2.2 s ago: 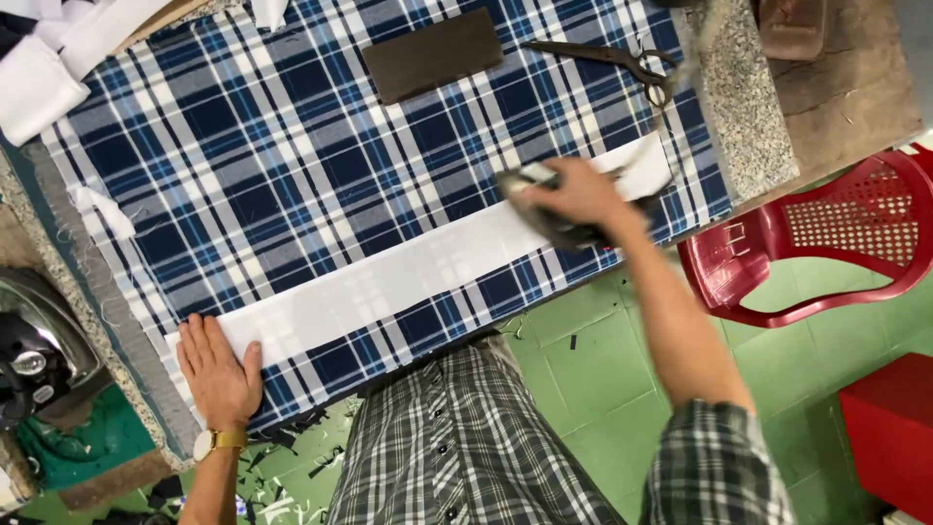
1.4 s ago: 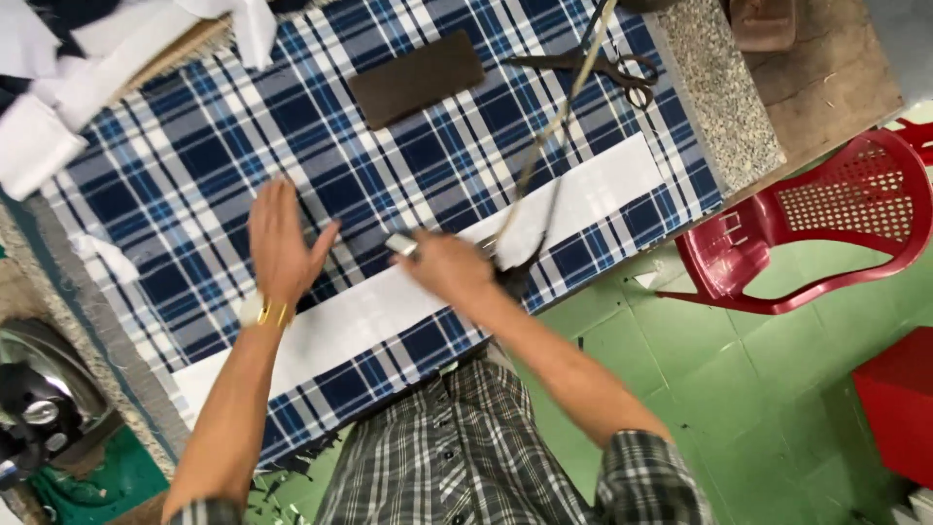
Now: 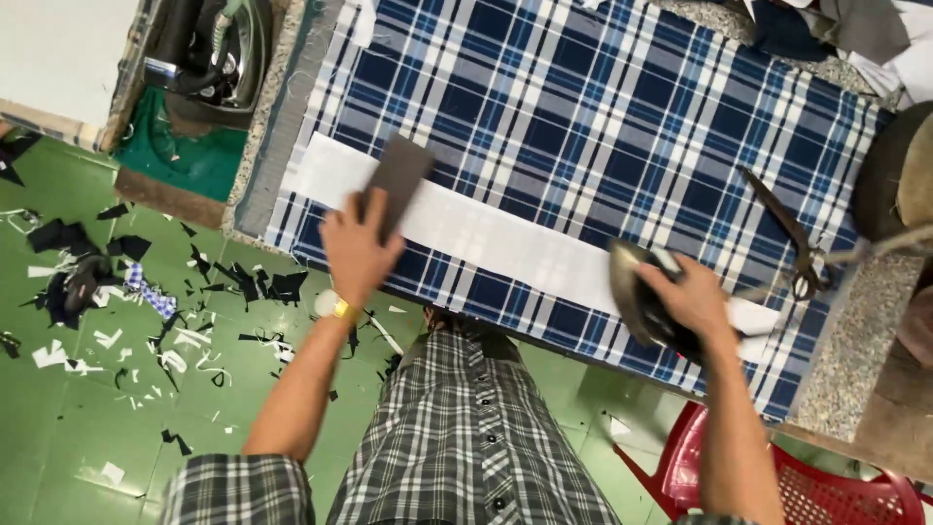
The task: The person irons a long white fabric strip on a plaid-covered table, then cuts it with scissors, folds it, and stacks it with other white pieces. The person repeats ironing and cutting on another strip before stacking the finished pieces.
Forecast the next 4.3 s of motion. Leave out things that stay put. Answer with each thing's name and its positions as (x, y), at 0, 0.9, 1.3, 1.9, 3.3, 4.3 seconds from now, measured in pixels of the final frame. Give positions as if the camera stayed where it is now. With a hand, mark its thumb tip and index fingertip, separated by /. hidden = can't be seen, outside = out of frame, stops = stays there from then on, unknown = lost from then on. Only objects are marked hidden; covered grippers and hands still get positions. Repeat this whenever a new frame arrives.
steam iron with black handle and hose: (652, 302) (484, 233) (588, 274) (768, 344) (542, 251) (932, 387)
dark rectangular pressing block: (395, 185) (327, 174) (327, 174) (327, 174) hidden (700, 307)
left hand: (396, 231)/(382, 191) (569, 394)/(581, 365) (771, 383)/(770, 328) (597, 353)/(596, 335) unknown
right hand: (627, 268)/(650, 274) (425, 232)/(441, 233) (543, 283)/(547, 271) (752, 341)/(758, 330) (488, 262)/(499, 253) (914, 342)/(931, 360)

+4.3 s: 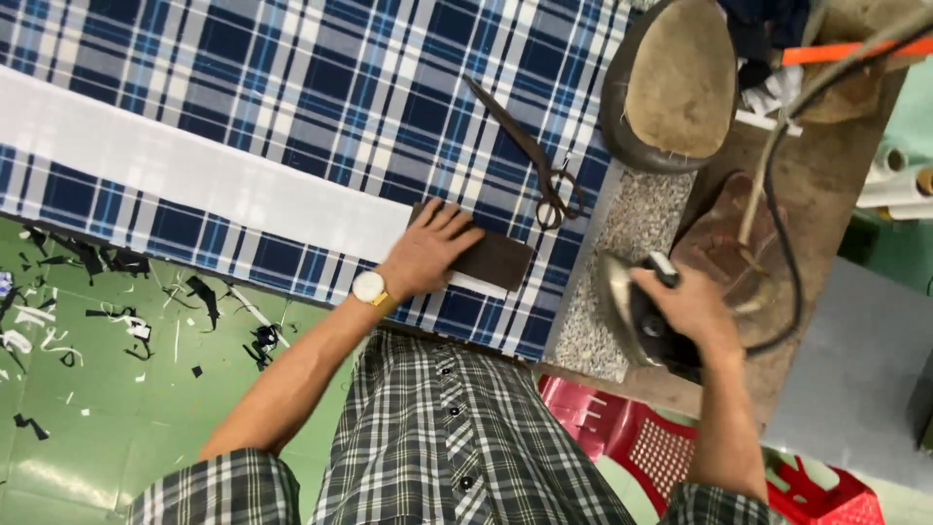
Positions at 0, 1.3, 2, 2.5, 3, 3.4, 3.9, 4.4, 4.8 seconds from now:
steam iron with black handle and hose: (652, 316) (707, 239) (707, 239) (707, 239) (707, 239) (707, 239) (707, 239) (707, 239) (707, 262)
dark rectangular pressing block: (474, 249) outside stops
long white fabric strip: (219, 182) (219, 182) (189, 177) (142, 56) (187, 140) (188, 138) (216, 158) stops
left hand: (445, 277)/(479, 236) (110, 219)/(100, 208) outside outside outside (89, 92)/(41, 45) (152, 117)/(112, 68) (215, 251)/(167, 223) (127, 292)/(82, 282)
right hand: (631, 268)/(656, 288) (541, 142)/(548, 130) (473, 259)/(479, 250) (526, 185)/(526, 182) (482, 263)/(475, 255) (314, 195)/(348, 162) (626, 276)/(675, 266) (749, 217)/(782, 193) (736, 226)/(753, 238)

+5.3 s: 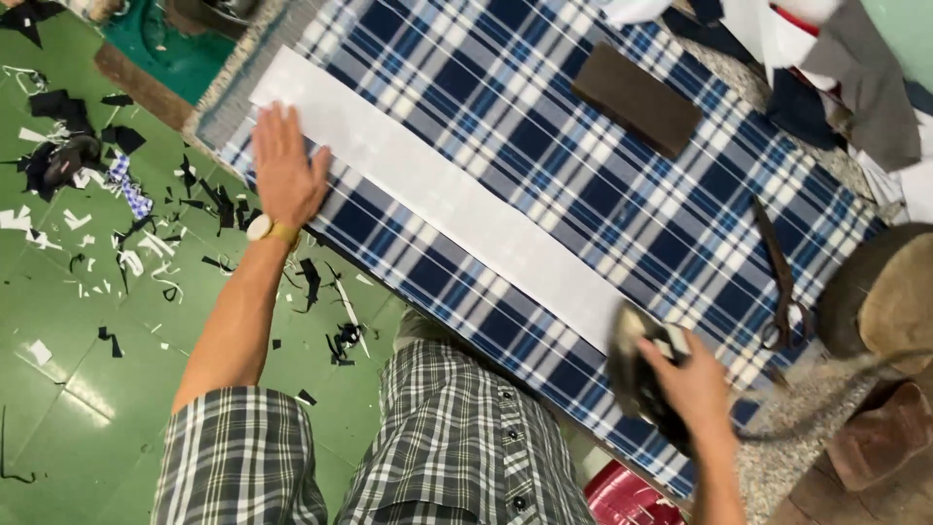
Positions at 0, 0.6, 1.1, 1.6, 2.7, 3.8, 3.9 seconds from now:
steam iron with black handle and hose: (652, 379) (361, 122) (402, 188) (664, 347) (643, 337) (639, 334) (672, 355)
dark rectangular pressing block: (636, 99) (636, 99) (636, 99) (632, 100) (437, 214) (372, 154) (421, 192)
left hand: (328, 144)/(289, 104) (240, 80)/(234, 39) (341, 82)/(326, 38) (627, 144)/(654, 78) (433, 247)/(466, 197) (377, 192)/(370, 141) (419, 227)/(422, 178)
right hand: (639, 341)/(672, 333) (296, 98)/(327, 94) (334, 167)/(359, 160) (667, 314)/(685, 322) (621, 311)/(641, 306) (637, 288)/(637, 304) (676, 316)/(682, 334)

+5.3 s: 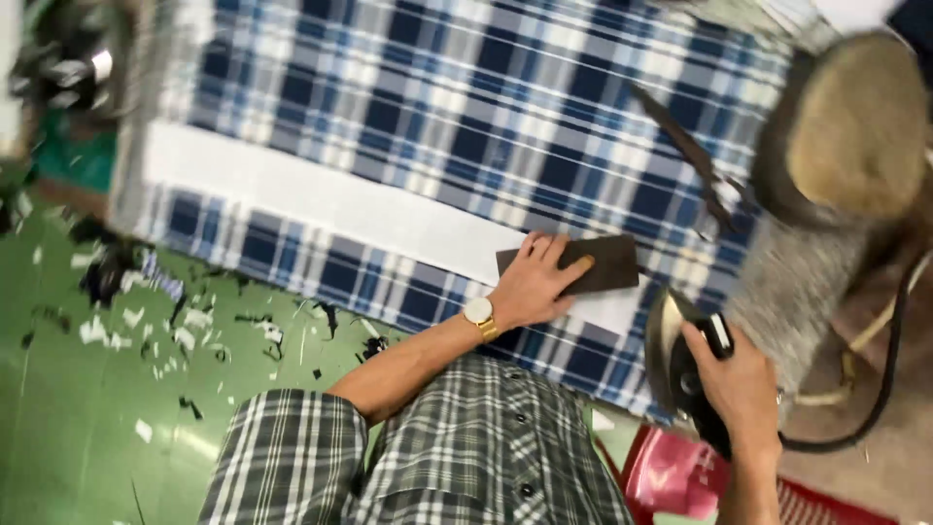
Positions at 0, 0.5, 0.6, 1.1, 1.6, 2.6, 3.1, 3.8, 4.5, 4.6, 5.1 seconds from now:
steam iron with black handle and hose: (694, 372) (436, 254) (366, 222) (192, 146) (378, 213) (698, 327) (894, 357) (919, 319) (826, 296) stops
dark rectangular pressing block: (571, 267) (338, 204) (288, 180) (221, 156) (212, 156) (548, 286) (572, 293) (589, 294) (339, 126) (278, 96) (172, 83)
left hand: (572, 297)/(586, 260) (328, 225)/(315, 186) (276, 205)/(257, 167) (203, 182)/(179, 141) (211, 181)/(189, 144) (546, 310)/(578, 291) (579, 316)/(609, 296) (580, 317)/(608, 292) (320, 132)/(326, 107) (265, 117)/(261, 75) (205, 149)/(206, 128)
right hand: (681, 323)/(701, 343) (428, 255)/(466, 249) (368, 229)/(409, 225) (171, 178)/(218, 171) (349, 215)/(369, 209) (670, 295)/(694, 313) (878, 306)/(888, 354) outside (626, 269)/(629, 257) (612, 266)/(618, 251) (597, 286)/(607, 278)

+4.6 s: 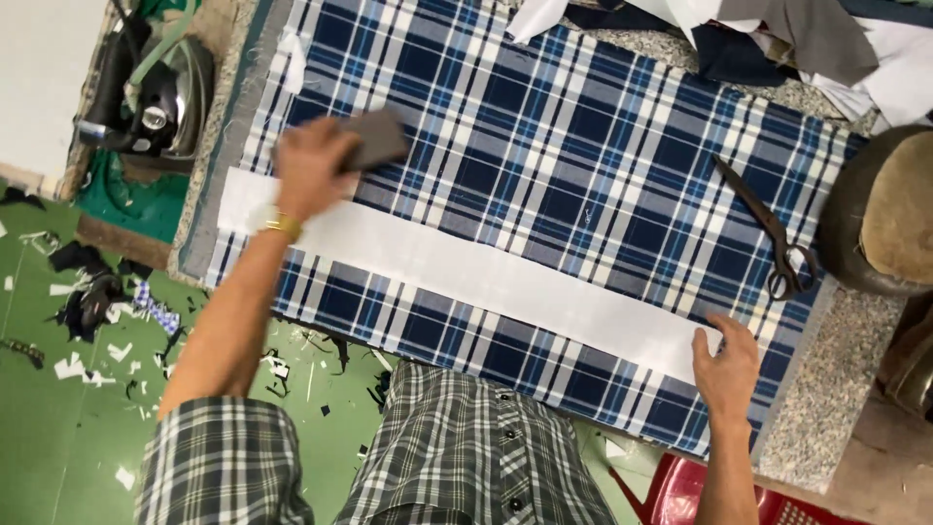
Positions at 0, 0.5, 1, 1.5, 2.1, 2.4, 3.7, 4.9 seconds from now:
dark rectangular pressing block: (350, 146) (252, 128) stops
large black tailor's scissors: (767, 226) (767, 226) (767, 226) (767, 226) (765, 223) (733, 251) (552, 346) (556, 323)
long white fabric strip: (464, 271) (468, 274) (508, 238) (502, 238) (511, 233) stops
left hand: (357, 174)/(363, 135) (282, 201)/(283, 178) (308, 180)/(306, 165) (273, 214)/(260, 193) (283, 237)/(269, 216) (319, 224)/(306, 203) (367, 223)/(357, 204) (373, 224)/(363, 206)
right hand: (703, 329)/(708, 315) (676, 343)/(684, 335) (778, 303)/(792, 285) (775, 266)/(786, 269) (794, 249)/(784, 247) (752, 308)/(732, 281) (548, 385)/(542, 368) (543, 359)/(545, 348)

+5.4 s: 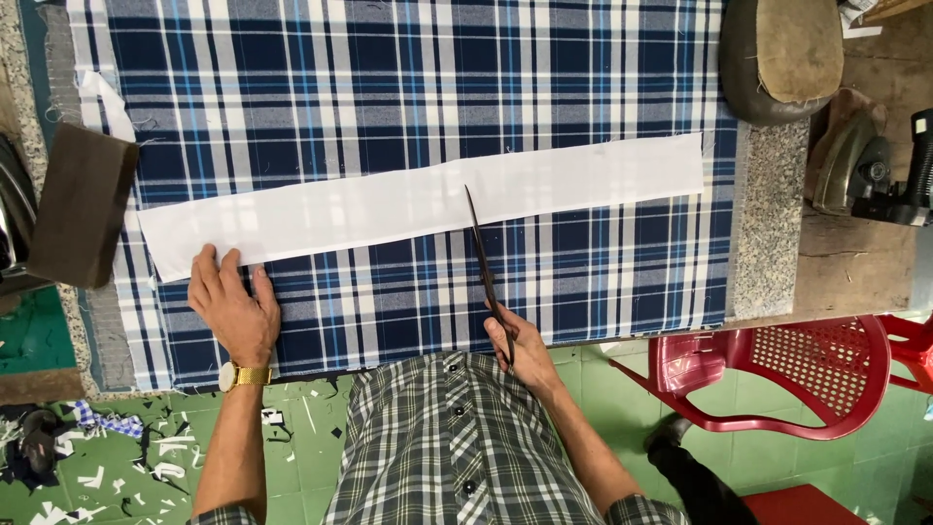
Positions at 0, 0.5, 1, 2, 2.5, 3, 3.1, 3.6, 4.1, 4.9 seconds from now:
large black tailor's scissors: (487, 281) (486, 283) (487, 266) (630, 97) (641, 47) stops
long white fabric strip: (426, 200) (426, 200) (426, 200) (426, 200) (426, 200) (426, 200) (426, 200) (332, 218) (314, 217) (344, 215)
shorter white fabric piece: hidden hidden hidden (611, 165) (611, 165) (611, 165) (611, 165) (569, 150) (481, 191) (363, 211)
left hand: (258, 266)/(236, 251) (258, 268)/(236, 252) (260, 267)/(238, 252) (275, 276)/(252, 260) (318, 353)/(298, 346) (222, 279)/(194, 277) (211, 267)/(180, 265) (205, 253)/(173, 253) (170, 263)/(133, 247) (191, 255)/(158, 261)
right hand: (490, 321)/(488, 307) (486, 323)/(487, 309) (483, 300)/(478, 291) (630, 149)/(644, 118) (649, 112)/(653, 93) (629, 82)/(633, 77) (659, 36)/(660, 26) (471, 195)/(479, 185) (371, 194)/(372, 190) (462, 205)/(487, 209)

